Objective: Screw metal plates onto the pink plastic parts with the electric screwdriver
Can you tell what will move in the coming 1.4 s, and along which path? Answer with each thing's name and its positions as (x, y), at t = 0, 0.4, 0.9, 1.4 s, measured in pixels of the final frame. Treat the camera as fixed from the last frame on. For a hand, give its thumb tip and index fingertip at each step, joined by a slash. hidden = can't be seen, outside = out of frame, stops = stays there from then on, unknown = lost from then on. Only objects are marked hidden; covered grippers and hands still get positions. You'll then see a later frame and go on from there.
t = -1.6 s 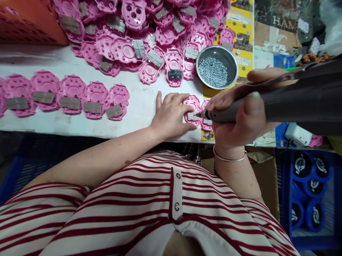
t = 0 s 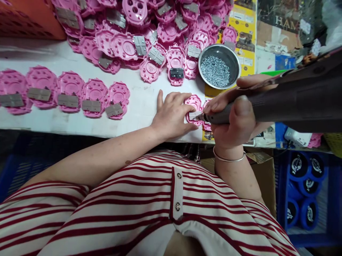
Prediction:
grey electric screwdriver: (281, 104) (278, 103) (310, 120) outside
left hand: (197, 125)/(195, 113) (197, 125)/(195, 114) (197, 124)/(193, 112) (212, 132)/(214, 112)

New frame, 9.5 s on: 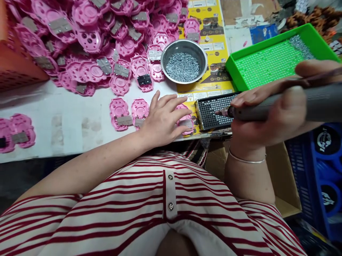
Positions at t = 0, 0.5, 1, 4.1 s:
grey electric screwdriver: (283, 108) (285, 127) (286, 153) (258, 105)
left hand: (190, 126)/(190, 113) (198, 134)/(198, 132) (189, 126)/(186, 127) (180, 125)/(181, 129)

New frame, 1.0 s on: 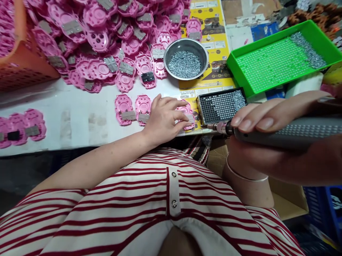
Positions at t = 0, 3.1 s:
grey electric screwdriver: (283, 132) (258, 94)
left hand: (190, 122)/(188, 123) (182, 121)/(183, 125)

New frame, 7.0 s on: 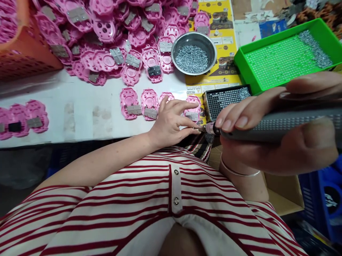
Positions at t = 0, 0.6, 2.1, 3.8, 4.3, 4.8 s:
grey electric screwdriver: (278, 126) (266, 113) (259, 98) hidden (260, 101) (308, 104)
left hand: (200, 131)/(197, 125) (192, 124)/(195, 113) (191, 124)/(195, 116) (190, 123)/(192, 116) stops

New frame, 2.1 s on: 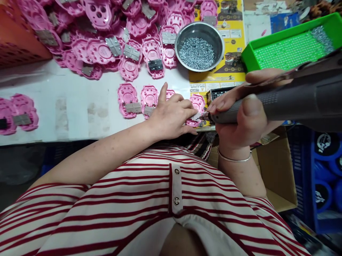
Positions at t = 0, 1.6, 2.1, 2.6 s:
grey electric screwdriver: (278, 102) hidden (285, 106) (334, 111)

